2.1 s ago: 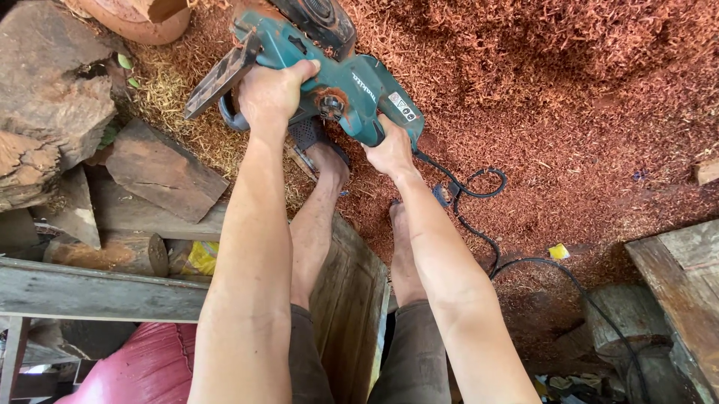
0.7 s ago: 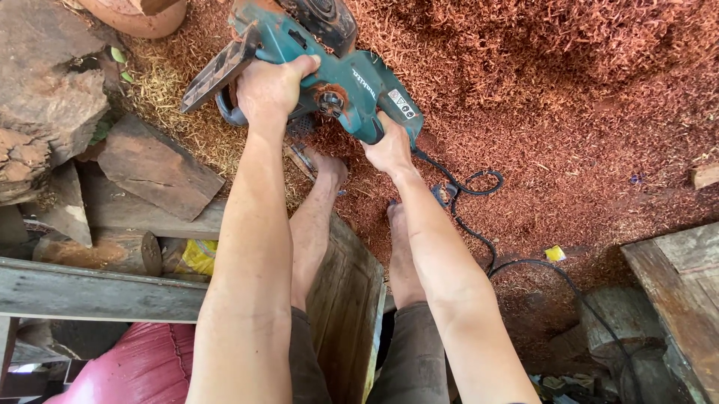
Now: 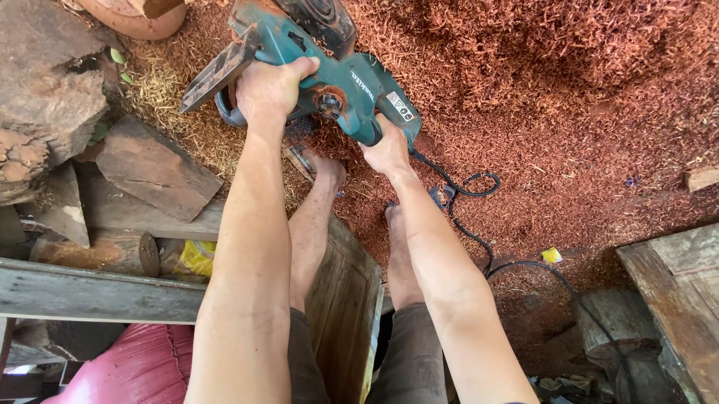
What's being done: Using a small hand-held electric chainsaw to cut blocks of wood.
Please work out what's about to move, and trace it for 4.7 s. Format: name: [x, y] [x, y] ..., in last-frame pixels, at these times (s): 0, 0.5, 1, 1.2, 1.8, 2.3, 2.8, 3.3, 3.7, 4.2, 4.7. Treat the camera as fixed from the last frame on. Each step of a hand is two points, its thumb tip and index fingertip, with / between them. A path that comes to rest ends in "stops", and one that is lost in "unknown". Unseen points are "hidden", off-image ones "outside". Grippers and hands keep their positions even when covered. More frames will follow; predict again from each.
teal electric chainsaw: [334, 85] [334, 80] [327, 82] [326, 80] [328, 81] [332, 82] [354, 79] [345, 72] [349, 59] [353, 63] [356, 60]
left hand: [315, 64]/[289, 75] [315, 58]/[291, 69] [309, 54]/[283, 61] [308, 53]/[283, 57] [306, 54]/[286, 63] [316, 54]/[288, 62] [337, 44]/[311, 66] [328, 30]/[299, 56] [333, 9]/[298, 35] [339, 16]/[303, 46] [342, 21]/[303, 58]
right hand: [360, 143]/[367, 125] [356, 146]/[371, 129] [360, 158]/[377, 147] [361, 158]/[378, 147] [362, 162]/[378, 148] [361, 165]/[379, 147] [379, 161]/[402, 134] [370, 152]/[392, 129] [370, 151]/[402, 122] [372, 145]/[399, 124] [381, 156]/[401, 127]

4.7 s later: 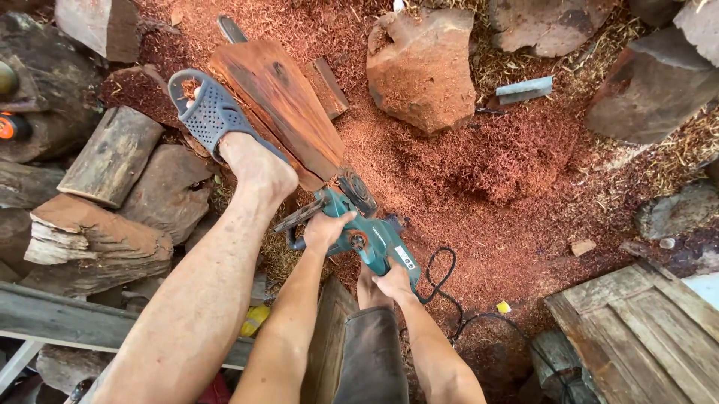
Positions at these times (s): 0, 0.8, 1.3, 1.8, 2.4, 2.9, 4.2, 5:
left hand: [352, 216]/[329, 226] [358, 238]/[339, 228] stops
right hand: [374, 278]/[384, 258] [382, 284]/[382, 264] [383, 286]/[382, 266] [381, 287]/[381, 271] stops

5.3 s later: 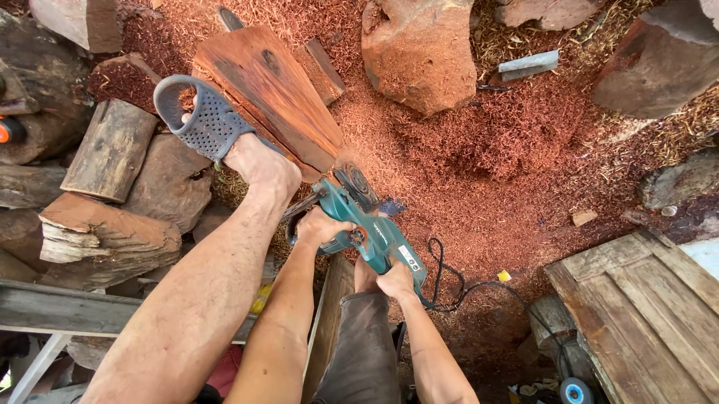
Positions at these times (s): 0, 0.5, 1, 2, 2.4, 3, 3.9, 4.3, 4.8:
teal electric chainsaw: [358, 219] [359, 220] [359, 220] [356, 220] [356, 219] [356, 218] [347, 208] stops
left hand: [355, 229]/[337, 221] [354, 230]/[334, 221] [354, 230]/[338, 223] [353, 231]/[334, 226] [353, 231]/[329, 224] [352, 229]/[330, 226] [341, 198]/[322, 200] stops
right hand: [381, 275]/[383, 259] [382, 275]/[384, 260] [382, 275]/[383, 263] [381, 277]/[382, 266] [379, 276]/[383, 263] [379, 275]/[380, 264] [375, 252]/[375, 236] [379, 248]/[376, 232] [380, 252]/[384, 224]

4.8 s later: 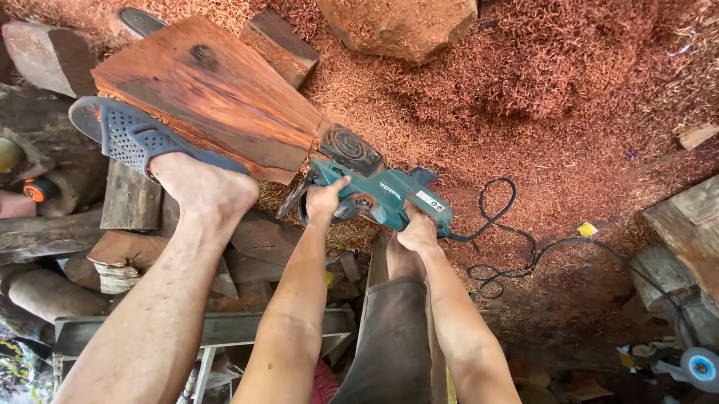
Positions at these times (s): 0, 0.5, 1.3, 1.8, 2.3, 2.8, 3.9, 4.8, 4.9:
teal electric chainsaw: [359, 186] [360, 187] [360, 189] [359, 188] [354, 188] [355, 189] [364, 204] [372, 195] [370, 196]
left hand: [348, 178]/[334, 188] [348, 178]/[335, 186] [348, 179]/[338, 186] [348, 179]/[334, 183] [339, 180]/[324, 175] [340, 177]/[331, 177] [346, 191]/[336, 200] [365, 215]/[347, 211] [363, 215]/[348, 210]
right hand: [404, 230]/[405, 198] [403, 232]/[402, 207] [404, 236]/[403, 204] [400, 231]/[400, 206] [400, 227]/[397, 209] [401, 234]/[400, 208] [393, 258]/[413, 229] [422, 245]/[432, 233] [419, 246]/[428, 234]

